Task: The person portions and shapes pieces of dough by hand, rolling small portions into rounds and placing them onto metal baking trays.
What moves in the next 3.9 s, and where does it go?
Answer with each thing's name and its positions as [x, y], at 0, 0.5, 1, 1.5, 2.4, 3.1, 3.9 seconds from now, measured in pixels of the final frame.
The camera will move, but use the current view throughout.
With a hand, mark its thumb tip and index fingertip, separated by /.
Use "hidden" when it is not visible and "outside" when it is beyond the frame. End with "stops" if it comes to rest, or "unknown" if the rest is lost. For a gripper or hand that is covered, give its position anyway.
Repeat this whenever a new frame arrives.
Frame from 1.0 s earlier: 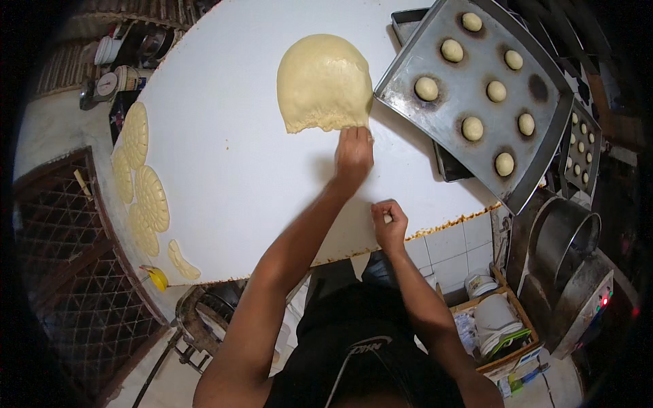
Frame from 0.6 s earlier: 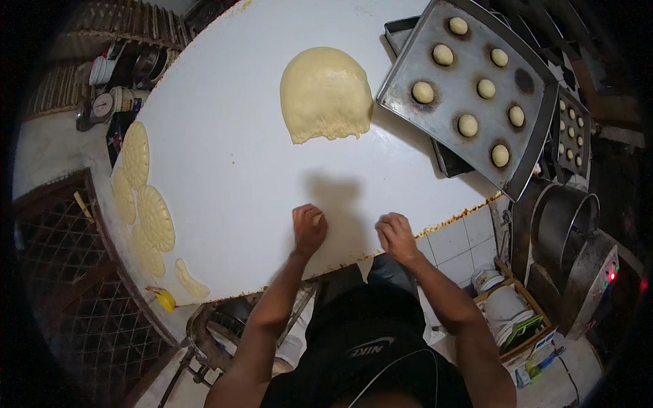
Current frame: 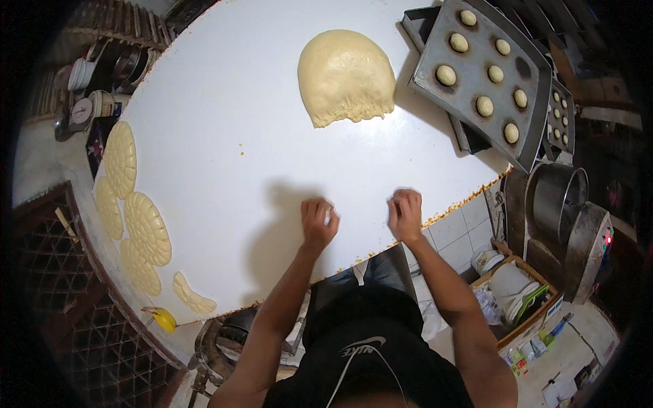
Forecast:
small dough ball: hidden hidden hidden [305, 228] [298, 214] hidden hidden
left hand: [324, 207]/[321, 202] [301, 187]/[299, 182] [306, 197]/[300, 193] [307, 215]/[300, 213] [311, 212]/[305, 207] [318, 216]/[315, 211] [319, 223]/[302, 209]
right hand: [396, 197]/[399, 196] [403, 145]/[406, 140] [387, 173]/[393, 175] [396, 190]/[399, 186] [392, 186]/[396, 184] [377, 199]/[379, 199] [369, 200]/[373, 199]

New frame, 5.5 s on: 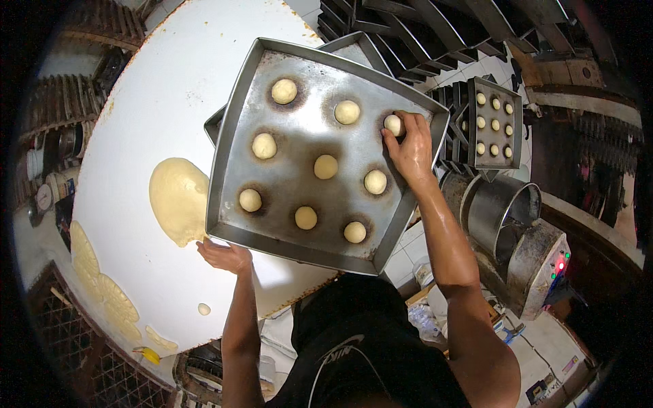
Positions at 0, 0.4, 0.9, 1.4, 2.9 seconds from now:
right hand: [382, 133]/[399, 111] [388, 97]/[386, 112] [340, 113]/[344, 96] [326, 75]/[325, 95] [369, 161]/[366, 189]

